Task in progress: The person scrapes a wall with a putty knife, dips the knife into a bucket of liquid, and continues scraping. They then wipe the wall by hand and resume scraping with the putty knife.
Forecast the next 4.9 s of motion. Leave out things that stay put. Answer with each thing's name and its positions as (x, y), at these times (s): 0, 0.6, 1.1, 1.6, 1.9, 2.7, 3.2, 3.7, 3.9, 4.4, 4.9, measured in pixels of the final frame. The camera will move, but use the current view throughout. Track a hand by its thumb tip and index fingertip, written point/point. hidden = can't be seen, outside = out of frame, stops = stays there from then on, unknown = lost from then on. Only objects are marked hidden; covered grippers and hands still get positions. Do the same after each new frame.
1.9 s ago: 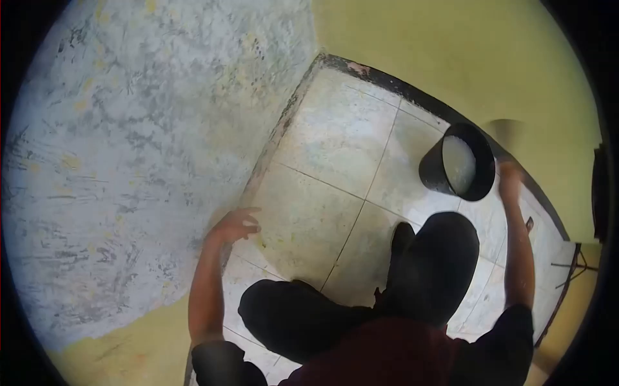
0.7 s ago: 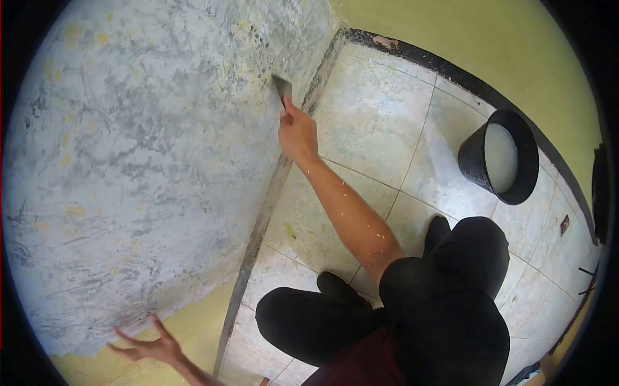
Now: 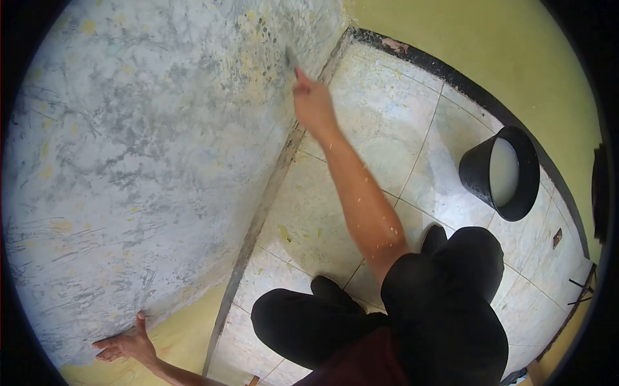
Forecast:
putty knife with yellow handle: (295, 68) (306, 93) (285, 117) (293, 104) (288, 115) (296, 119) (296, 114) (274, 115) (278, 129) (304, 153) (319, 108)
right hand: (297, 87)/(296, 71) (309, 107)/(305, 100) (292, 130)/(291, 115) (299, 124)/(296, 114) (294, 134)/(291, 122) (302, 132)/(298, 124) (297, 127)/(297, 119) (456, 162)/(275, 59) (488, 202)/(286, 66) (503, 213)/(321, 50) (501, 200)/(327, 31)

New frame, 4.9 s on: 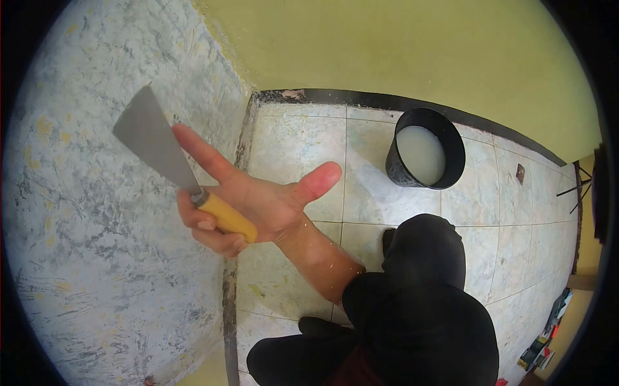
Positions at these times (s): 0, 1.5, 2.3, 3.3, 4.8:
putty knife with yellow handle: (179, 169) (193, 135) (234, 175) (232, 173) (232, 167)
right hand: (348, 169)/(178, 133) (206, 186)/(219, 180) (227, 184)/(235, 176) (240, 182)/(238, 178) (235, 175)/(235, 172)

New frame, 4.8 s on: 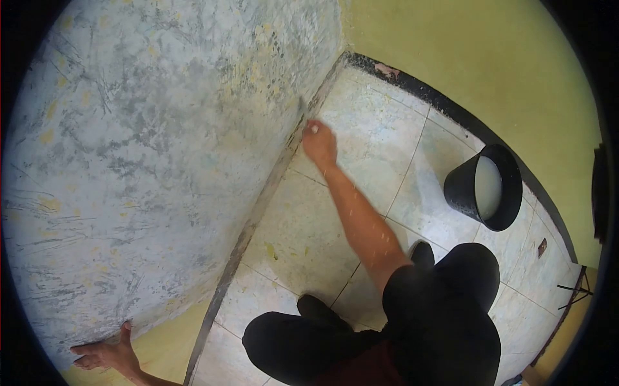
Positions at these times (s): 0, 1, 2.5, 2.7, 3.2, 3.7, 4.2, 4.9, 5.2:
putty knife with yellow handle: (307, 116) (286, 119) (303, 102) (297, 110) (314, 63) (307, 70) (287, 72) (301, 5) (305, 19)
right hand: (308, 126)/(307, 122) (293, 135)/(295, 129) (309, 118)/(308, 112) (302, 126)/(302, 118) (323, 77)/(321, 74) (314, 81)/(313, 79) (290, 90)/(291, 78) (307, 24)/(307, 18) (312, 35)/(312, 36)

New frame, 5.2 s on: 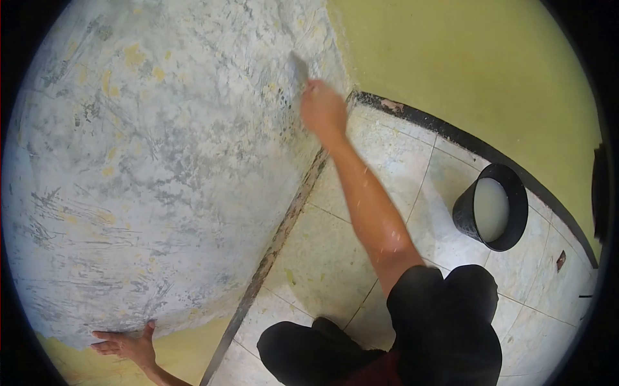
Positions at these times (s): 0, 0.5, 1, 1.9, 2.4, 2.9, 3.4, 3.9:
putty knife with yellow handle: (303, 76) (310, 83) (307, 81) (312, 80) (316, 69) (314, 45) (309, 37) (316, 23)
left hand: (146, 319)/(92, 333) (86, 313)/(60, 335) (79, 306)/(55, 325) (80, 309)/(57, 325) (82, 308)/(56, 323) (81, 307)/(55, 319) (79, 302)/(54, 316) (78, 296)/(53, 316)
right hand: (309, 90)/(310, 89) (318, 96)/(316, 92) (313, 98)/(312, 93) (322, 86)/(321, 85) (318, 84)/(319, 84) (322, 56)/(322, 55) (318, 48)/(317, 47) (321, 40)/(320, 38)

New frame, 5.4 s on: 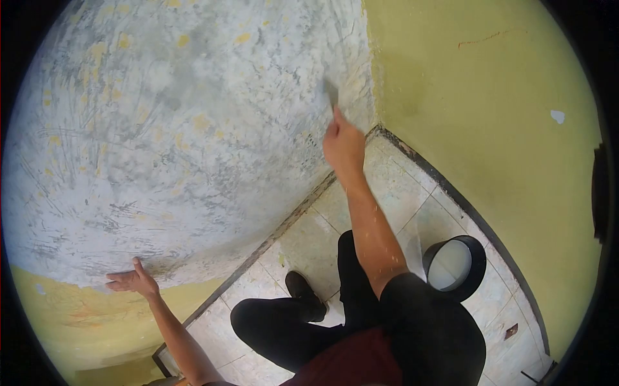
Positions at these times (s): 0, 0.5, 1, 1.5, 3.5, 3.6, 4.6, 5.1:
putty knife with yellow handle: (334, 100) (254, 156) (246, 140) (249, 156) (251, 157) (250, 147) (249, 134) (236, 141)
right hand: (333, 125)/(336, 110) (266, 182)/(256, 160) (261, 163)/(248, 143) (266, 177)/(252, 159) (266, 177)/(255, 161) (267, 172)/(256, 154) (267, 163)/(256, 144) (250, 159)/(235, 140)

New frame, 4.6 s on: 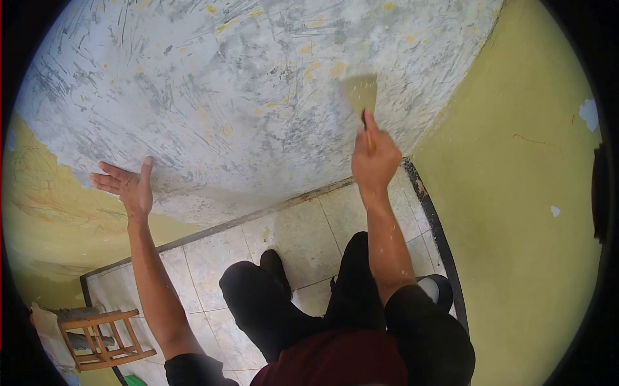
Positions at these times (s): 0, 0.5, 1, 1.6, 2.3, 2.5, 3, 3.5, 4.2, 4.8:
putty knife with yellow handle: (364, 106) (367, 105) (363, 91) (351, 109) (336, 79) (324, 99) (315, 116) (322, 102) (324, 90) (325, 105)
right hand: (362, 137)/(367, 117) (366, 126)/(370, 104) (362, 119)/(366, 97) (344, 137)/(353, 103) (327, 103)/(339, 79) (321, 120)/(330, 94) (314, 136)/(322, 110) (319, 122)/(330, 93) (321, 119)/(328, 93) (325, 125)/(332, 101)

